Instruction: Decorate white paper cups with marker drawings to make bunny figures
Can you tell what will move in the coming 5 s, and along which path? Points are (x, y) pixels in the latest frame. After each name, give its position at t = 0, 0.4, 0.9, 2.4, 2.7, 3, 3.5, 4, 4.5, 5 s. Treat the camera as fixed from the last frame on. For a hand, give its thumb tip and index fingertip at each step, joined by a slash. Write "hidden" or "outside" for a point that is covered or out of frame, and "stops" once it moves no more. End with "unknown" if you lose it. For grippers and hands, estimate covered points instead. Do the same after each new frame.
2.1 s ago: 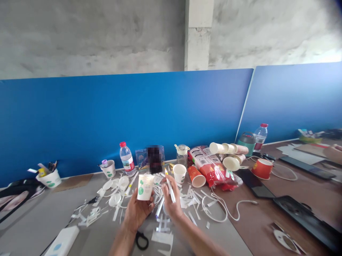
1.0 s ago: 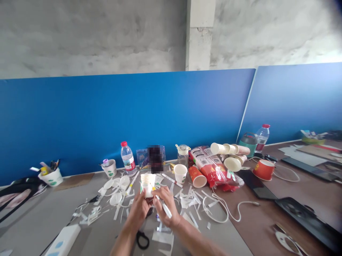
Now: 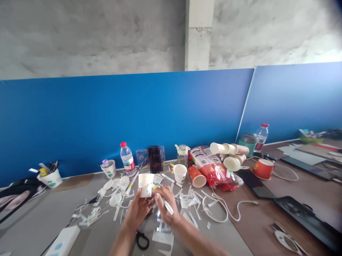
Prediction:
white paper cup with green print: (146, 185) (145, 185) (146, 185) (155, 192) (151, 189) (147, 187) (147, 186) stops
white marker with yellow tip: (165, 203) (165, 203) (166, 202) (170, 186) (171, 186) (166, 203) stops
left hand: (144, 187)/(149, 187) (144, 187)/(148, 186) (142, 186)/(149, 184) (153, 192)/(157, 194) (149, 189)/(152, 189) (146, 187)/(150, 187) (146, 187)/(148, 187) (145, 187)/(146, 185) (143, 186)/(145, 183) (141, 186)/(146, 184)
right hand: (156, 195)/(149, 195) (157, 195)/(150, 196) (158, 194)/(151, 194) (164, 181)/(161, 178) (165, 182)/(162, 179) (157, 195)/(152, 194) (156, 194)/(150, 195) (159, 191)/(152, 194) (158, 192)/(152, 196) (158, 194)/(150, 198)

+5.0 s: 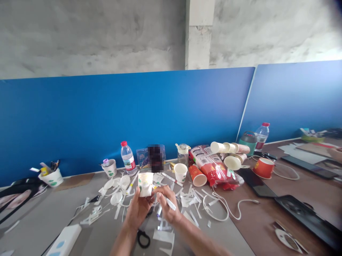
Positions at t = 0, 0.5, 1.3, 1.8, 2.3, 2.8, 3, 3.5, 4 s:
white paper cup with green print: (145, 184) (145, 185) (145, 184) (152, 189) (157, 189) (148, 183) stops
white marker with yellow tip: (167, 201) (168, 198) (169, 197) (170, 186) (172, 184) (165, 206) (165, 205) stops
left hand: (142, 185)/(147, 183) (142, 185)/(148, 182) (141, 185)/(147, 184) (149, 187)/(156, 190) (155, 191)/(158, 194) (148, 186)/(152, 188) (147, 187)/(152, 189) (144, 185)/(149, 187) (144, 186)/(149, 186)
right hand: (159, 193)/(151, 197) (160, 190)/(153, 193) (161, 189)/(155, 190) (164, 181)/(161, 177) (167, 181)/(164, 174) (155, 197)/(148, 197) (155, 197)/(148, 198) (158, 192)/(152, 194) (156, 194)/(151, 196)

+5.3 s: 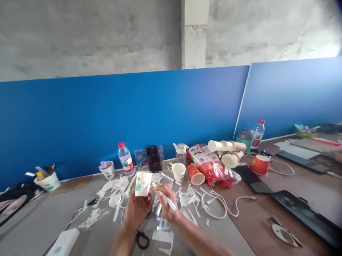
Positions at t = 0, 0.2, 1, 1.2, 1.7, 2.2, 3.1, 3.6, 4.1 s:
white paper cup with green print: (143, 183) (143, 184) (149, 188) (153, 188) (146, 184) (145, 184) (143, 184) (145, 187) (153, 189)
white marker with yellow tip: (167, 199) (165, 202) (169, 184) (170, 186) (167, 196) (166, 202) (166, 199) (170, 186) (170, 185)
left hand: (140, 187)/(147, 186) (140, 186)/(146, 185) (144, 187)/(154, 192) (148, 187)/(157, 194) (147, 187)/(150, 189) (144, 187)/(148, 188) (140, 186)/(147, 187) (142, 185)/(152, 189) (147, 188)/(155, 193)
right hand: (159, 191)/(152, 195) (157, 194)/(150, 196) (163, 182)/(160, 175) (163, 181)/(160, 178) (159, 189)/(154, 189) (156, 194)/(149, 196) (157, 192)/(150, 195) (165, 182)/(163, 175) (164, 180)/(160, 177)

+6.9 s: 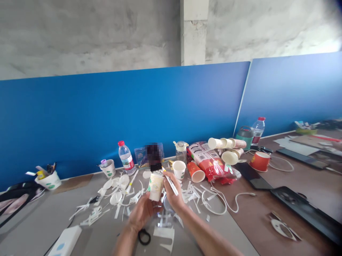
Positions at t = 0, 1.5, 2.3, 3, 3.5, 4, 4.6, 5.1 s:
white paper cup with green print: (156, 187) (144, 181) (143, 181) (142, 181) (142, 182) (151, 186) (147, 182) (145, 181)
white marker with yellow tip: (171, 183) (166, 197) (168, 195) (164, 200) (168, 191) (168, 184) (169, 190) (164, 203)
left hand: (153, 190)/(157, 190) (143, 184)/(147, 184) (139, 184)/(147, 183) (139, 183)/(145, 181) (138, 182)/(145, 185) (146, 187)/(155, 192) (146, 185)/(150, 186) (143, 185)/(148, 186)
right hand: (165, 177)/(162, 175) (157, 190)/(151, 192) (159, 187)/(152, 192) (156, 194)/(148, 196) (160, 185)/(156, 183) (162, 180)/(159, 175) (162, 183)/(156, 182) (154, 196)/(146, 198)

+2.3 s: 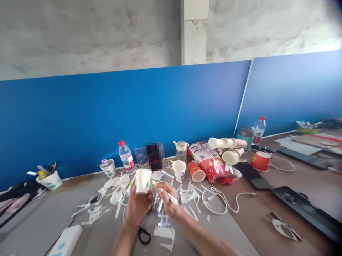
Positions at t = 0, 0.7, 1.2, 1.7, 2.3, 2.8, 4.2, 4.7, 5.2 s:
white paper cup with green print: (143, 181) (143, 181) (143, 182) (151, 186) (148, 182) (146, 181) (142, 181) (150, 185) (151, 182)
white marker with yellow tip: (168, 195) (165, 200) (168, 191) (168, 184) (169, 190) (164, 203) (166, 197) (169, 184) (171, 184)
left hand: (139, 183)/(147, 183) (139, 183)/(146, 181) (138, 182)/(146, 185) (146, 187)/(155, 192) (146, 185)/(150, 185) (143, 184)/(148, 185) (139, 183)/(147, 184) (145, 185)/(154, 189) (148, 185)/(153, 188)
right hand: (159, 187)/(152, 192) (156, 194)/(149, 195) (161, 185)/(157, 183) (162, 180)/(159, 175) (162, 183)/(156, 182) (154, 196)/(146, 198) (157, 190)/(151, 194) (163, 180)/(160, 173) (165, 180)/(162, 173)

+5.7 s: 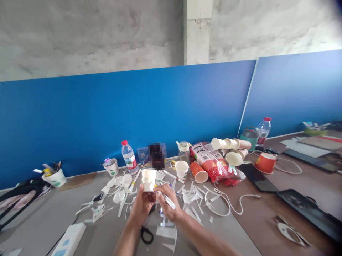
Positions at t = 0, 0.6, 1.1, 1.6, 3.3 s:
white paper cup with green print: (149, 180) (146, 179) (146, 180) (157, 186) (145, 179)
left hand: (144, 182)/(151, 185) (142, 181)/(149, 181) (140, 183)/(150, 181) (151, 185)/(160, 191) (141, 182)/(149, 182)

